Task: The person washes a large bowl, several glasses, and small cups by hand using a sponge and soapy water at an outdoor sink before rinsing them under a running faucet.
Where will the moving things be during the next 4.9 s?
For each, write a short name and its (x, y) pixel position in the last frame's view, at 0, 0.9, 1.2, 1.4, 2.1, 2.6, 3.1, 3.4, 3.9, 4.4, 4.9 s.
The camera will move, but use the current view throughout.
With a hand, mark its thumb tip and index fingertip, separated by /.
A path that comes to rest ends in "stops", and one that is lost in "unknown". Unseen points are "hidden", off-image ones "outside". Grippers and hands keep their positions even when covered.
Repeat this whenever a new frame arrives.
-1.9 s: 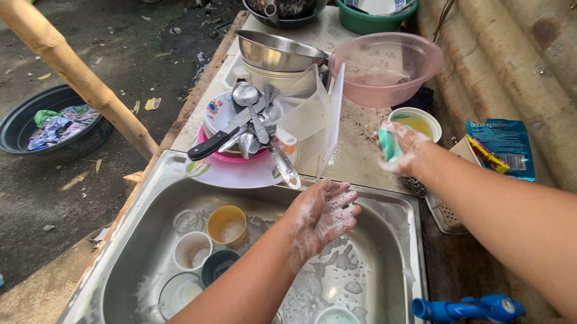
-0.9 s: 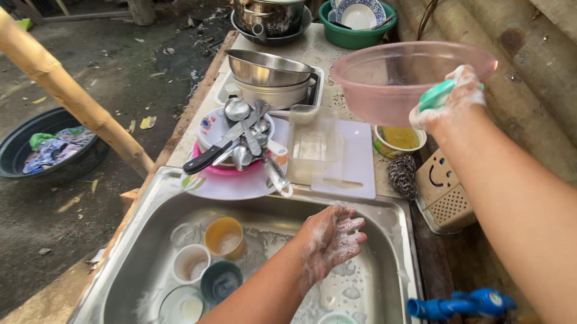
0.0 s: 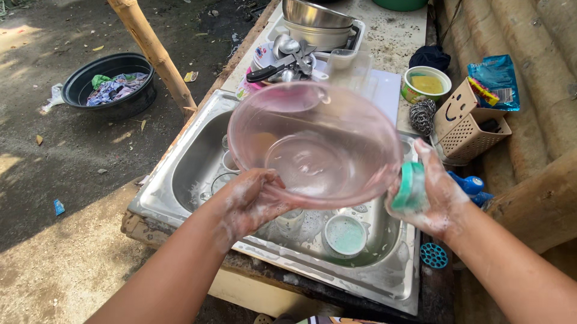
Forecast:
large translucent pink bowl: (314, 146) (362, 188) (364, 184) (352, 182) (266, 167) (228, 161) (238, 166) (250, 166) (268, 163) (300, 165) (319, 155)
round green sponge: (408, 187) (446, 217) (440, 232) (439, 249) (377, 212) (347, 222) (348, 230) (346, 230) (382, 195) (322, 186) (375, 184)
blue plastic faucet: (467, 185) (428, 200) (439, 199) (435, 197) stops
left hand: (279, 176)/(283, 186) (329, 200)/(327, 202) (332, 200)/(330, 205) (322, 201)/(319, 203) (237, 197)/(239, 205) (191, 197)/(201, 203) (210, 202)/(218, 206) (229, 202)/(235, 204) (246, 195)/(248, 198) (279, 194)/(270, 186) (291, 193)/(253, 140)
right hand: (416, 139)/(399, 166) (444, 184)/(446, 193) (451, 192)/(449, 200) (448, 205)/(428, 217) (367, 189)/(377, 181) (334, 234)/(346, 223) (343, 247)/(348, 228) (355, 248)/(347, 217) (371, 192)/(389, 176) (328, 198)/(325, 172) (359, 184)/(356, 183)

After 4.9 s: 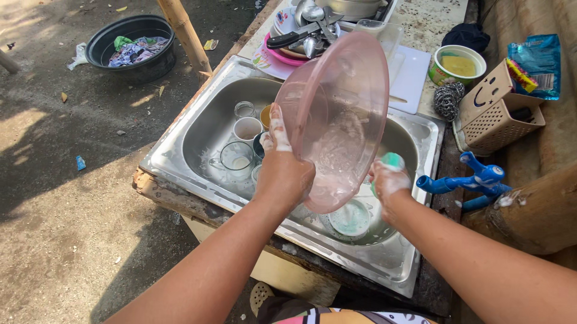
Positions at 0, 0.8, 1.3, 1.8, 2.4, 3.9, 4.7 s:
large translucent pink bowl: (335, 121) (332, 116) (327, 130) (365, 146) (346, 127) (349, 103) (334, 83)
round green sponge: (389, 167) (351, 144) (326, 182) (401, 34) (411, 87) (305, 124) (296, 144)
left hand: (302, 163)/(267, 105) (301, 161)/(280, 142) (282, 163)/(285, 170) (299, 151)/(301, 129) (297, 112)/(298, 72) (296, 108)/(292, 86) (276, 95)/(262, 72)
right hand: (373, 165)/(370, 164) (380, 116)/(375, 115) (331, 154)/(321, 156) (381, 68)/(377, 67) (414, 56)/(397, 51) (310, 130)/(311, 117) (287, 117)/(283, 116)

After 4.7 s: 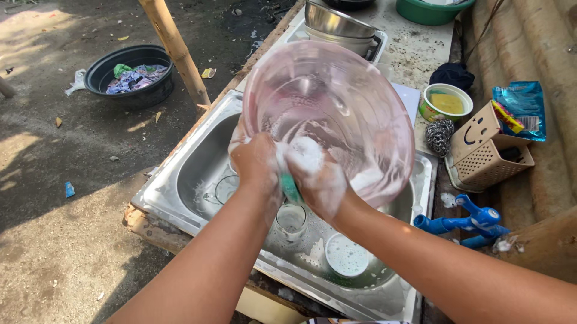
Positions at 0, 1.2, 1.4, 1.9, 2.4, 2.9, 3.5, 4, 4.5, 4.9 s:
large translucent pink bowl: (328, 124) (334, 143) (350, 172) (342, 155) (333, 146) (384, 191) (385, 104) (359, 150) (366, 183) (354, 161)
round green sponge: (289, 183) (320, 179) (293, 131) (351, 143) (340, 196) (342, 78) (512, 69) (418, 118) (385, 102) (368, 115)
left hand: (271, 134)/(258, 109) (273, 148)/(269, 113) (285, 171)/(281, 137) (282, 159)/(280, 121) (282, 135)/(276, 118) (321, 172)/(323, 132) (291, 122)/(269, 103) (368, 103)/(371, 105) (346, 130)/(350, 155) (279, 114)/(297, 134)
right hand: (281, 157)/(278, 153) (328, 165)/(328, 168) (286, 160)/(290, 147) (337, 147)/(347, 141) (358, 186)/(351, 187) (367, 71)/(348, 64) (468, 57)/(468, 58) (391, 129)/(389, 118) (364, 89)/(365, 78) (396, 100)/(379, 114)

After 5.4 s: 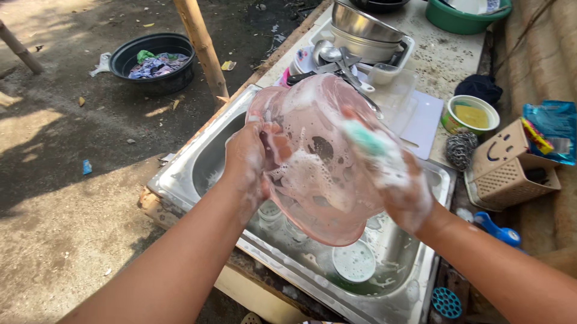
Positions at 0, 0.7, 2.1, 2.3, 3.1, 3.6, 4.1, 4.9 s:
large translucent pink bowl: (320, 160) (340, 150) (358, 181) (361, 191) (339, 183) (327, 153) (381, 177) (378, 173)
round green sponge: (366, 140) (307, 131) (379, 86) (408, 114) (417, 168) (409, 197) (458, 215) (415, 147)
left hand: (262, 124)/(278, 130) (268, 128)/(282, 125) (299, 119)/(308, 145) (283, 135)/(292, 139) (270, 149)/(284, 142) (316, 130)/(312, 129) (358, 215)/(372, 205) (356, 192)/(369, 192)
right hand: (397, 138)/(364, 117) (314, 180)/(287, 163) (393, 82)/(370, 77) (419, 112)/(400, 99) (416, 159)/(397, 167) (438, 158)/(436, 143) (470, 153)/(449, 165) (406, 110)/(410, 131)

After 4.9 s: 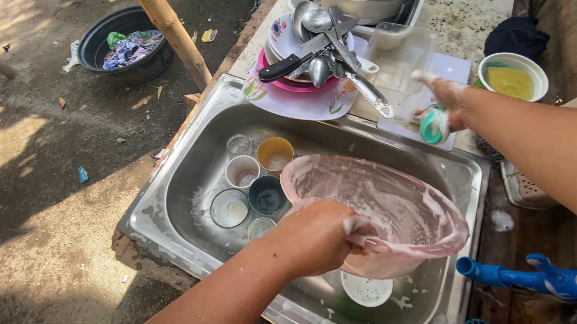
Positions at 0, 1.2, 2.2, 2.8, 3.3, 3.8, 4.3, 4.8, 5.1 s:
large translucent pink bowl: (377, 214) (388, 218) (389, 232) (391, 234) (394, 248) (306, 222) (348, 256) (373, 243) (349, 247)
round green sponge: (434, 125) (423, 18) (402, 158) (434, 123) (417, 165) (460, 178) (352, 279) stops
clear rectangular plastic container: (397, 70) hidden hidden hidden hidden hidden outside stops
white cutting board: (433, 95) (433, 95) (407, 89) (441, 39) stops
blue plastic faucet: (523, 277) (523, 277) (523, 277) (523, 277) (523, 277) (523, 277) (523, 277) (506, 269) (489, 261)
left hand: (346, 245)/(366, 241) (362, 241)/(380, 237) (363, 254)/(382, 252) (365, 258)/(385, 254) (364, 275)/(384, 270) (272, 235)/(281, 201) (305, 301)/(335, 298) (313, 296)/(349, 302) (292, 300)/(330, 303)
right hand: (420, 79)/(427, 103) outside/(412, 2) (419, 112)/(416, 115) (439, 86)/(427, 91) (428, 153)/(428, 154) (481, 186)/(481, 163) (500, 229)/(552, 241) (495, 225)/(511, 240) (494, 244)/(505, 247)

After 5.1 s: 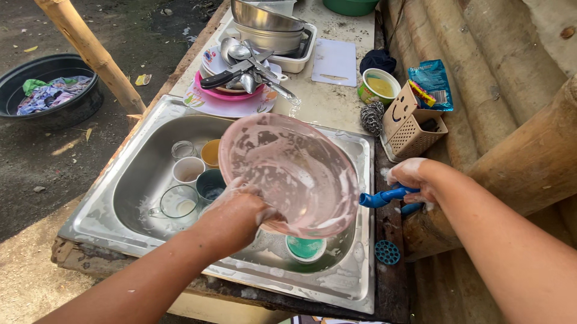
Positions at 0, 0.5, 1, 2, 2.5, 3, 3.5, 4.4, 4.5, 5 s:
large translucent pink bowl: (288, 175) (295, 188) (294, 198) (282, 191) (315, 139) (312, 124) (307, 119) (309, 118) (308, 119) (324, 96)
stack of plates with cutlery: (232, 76) (232, 76) (232, 76) (232, 76) (232, 76) (232, 76) (225, 85) (209, 68) stops
left hand: (254, 222)/(282, 220) (259, 232)/(285, 232) (259, 254)/(284, 249) (254, 194)/(268, 183) (241, 140)/(242, 138) (250, 111)/(262, 117) (244, 119)/(256, 121) (223, 102)/(235, 111) (225, 113)/(240, 121) (233, 169)/(247, 170)
right hand: (389, 182)/(397, 184) (391, 190)/(369, 156) (321, 185)/(321, 184) (297, 221)/(298, 202) (331, 138)/(330, 128) (332, 136)/(336, 127) (331, 132)/(328, 125) (330, 132)/(335, 129) (333, 127)/(332, 124) (352, 90)/(353, 91)

